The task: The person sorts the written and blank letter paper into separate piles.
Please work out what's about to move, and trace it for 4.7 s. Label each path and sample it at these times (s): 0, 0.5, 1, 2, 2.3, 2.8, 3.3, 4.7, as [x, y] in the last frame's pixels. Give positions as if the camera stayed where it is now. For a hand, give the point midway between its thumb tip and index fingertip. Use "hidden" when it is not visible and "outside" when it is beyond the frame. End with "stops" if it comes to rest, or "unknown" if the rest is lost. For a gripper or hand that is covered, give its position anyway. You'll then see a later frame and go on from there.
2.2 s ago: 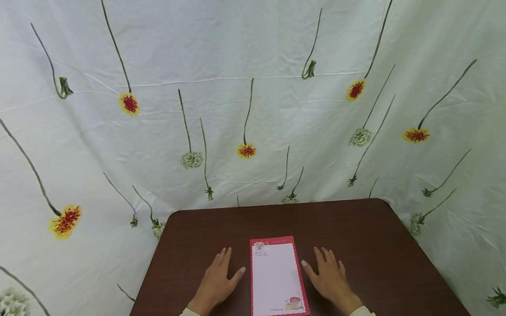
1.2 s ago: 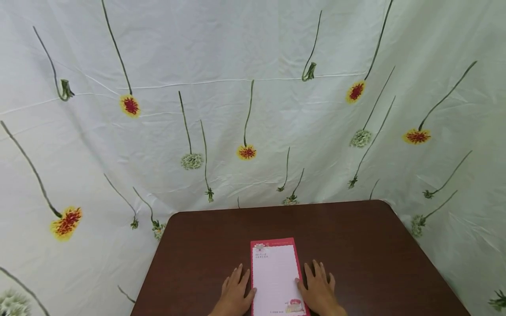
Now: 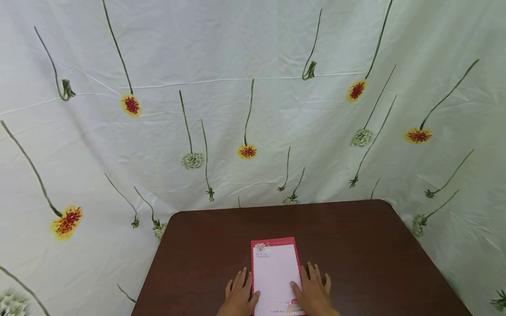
red-bordered letter paper with two lines of writing: [277, 278] [277, 278] [277, 279] [230, 274] [217, 277] [210, 282] stops
left hand: [246, 282] [246, 280] [245, 277] [195, 276] [180, 281] [172, 290] [172, 292] [243, 274]
right hand: [286, 274] [286, 272] [286, 268] [243, 262] [229, 265] [224, 271] [224, 272] [284, 256]

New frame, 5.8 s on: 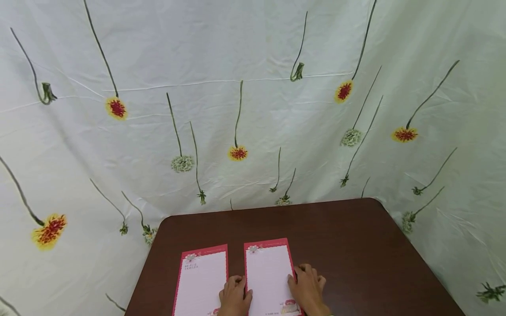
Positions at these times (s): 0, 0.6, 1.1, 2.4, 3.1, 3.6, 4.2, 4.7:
blank red-bordered letter paper: [270, 278] [271, 278] [273, 275] [320, 264] [328, 266] stops
left hand: [239, 283] [241, 282] [242, 276] [295, 273] [303, 278] stops
right hand: [281, 270] [281, 270] [282, 266] [331, 255] [339, 256] [341, 259] [340, 261] [335, 258]

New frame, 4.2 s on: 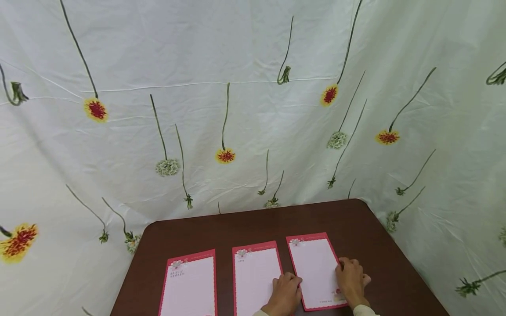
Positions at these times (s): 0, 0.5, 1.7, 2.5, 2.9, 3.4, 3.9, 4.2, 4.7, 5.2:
red-bordered letter paper with a short written word: [258, 280] [258, 280] [258, 280] [258, 280] [258, 280] [260, 283] [257, 281] [248, 278] [223, 279] [201, 287]
left hand: [291, 284] [290, 282] [230, 276] [229, 283] [229, 283] [229, 279] [223, 272] [213, 271] [187, 276] [163, 284]
right hand: [328, 262] [323, 259] [278, 266] [271, 273] [270, 274] [270, 270] [268, 267] [259, 265] [234, 264] [214, 271]

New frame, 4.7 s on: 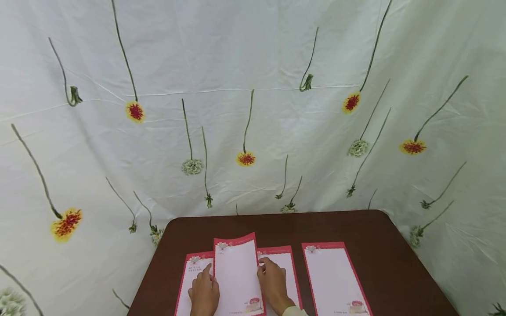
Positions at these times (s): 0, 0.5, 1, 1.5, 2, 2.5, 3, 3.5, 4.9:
red-bordered letter paper with a short written word: [238, 276] [217, 282] [209, 285] [209, 286] [209, 287] [207, 287] stops
left hand: [204, 271] [181, 277] [175, 280] [175, 285] [175, 291] [173, 292] [173, 291] [187, 282] [242, 284]
right hand: [249, 264] [230, 269] [223, 272] [222, 274] [222, 279] [220, 279] [219, 279] [233, 265] [290, 276]

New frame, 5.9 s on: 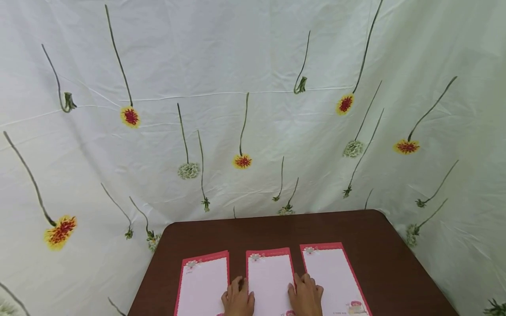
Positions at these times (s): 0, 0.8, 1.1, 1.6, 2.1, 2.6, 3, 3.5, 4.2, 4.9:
blank red-bordered letter paper: [272, 287] [273, 285] [280, 278] [301, 274] [319, 273] [330, 275] [332, 277] stops
left hand: [241, 286] [242, 280] [248, 275] [272, 274] [293, 280] [305, 283] [308, 285] unknown
right hand: [282, 279] [283, 274] [291, 266] [312, 262] [332, 264] [340, 264] [343, 266] [342, 269] [342, 272] [339, 268]

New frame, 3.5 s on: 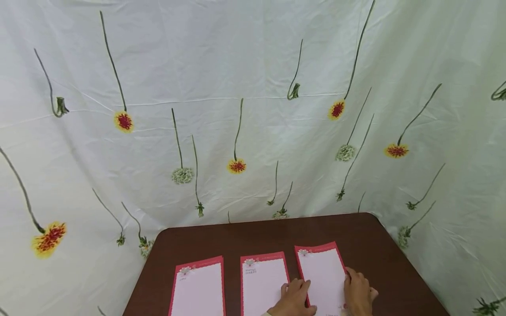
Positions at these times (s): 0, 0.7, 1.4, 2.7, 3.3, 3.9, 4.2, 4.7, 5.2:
red-bordered letter paper with two lines of writing: [265, 289] [265, 289] [265, 289] [265, 289] [267, 291] [265, 289] [259, 285] [239, 283] [217, 288]
right hand: [336, 271] [337, 275] [333, 271] [278, 282] [278, 283] [276, 279] [271, 274] [250, 270] [230, 273]

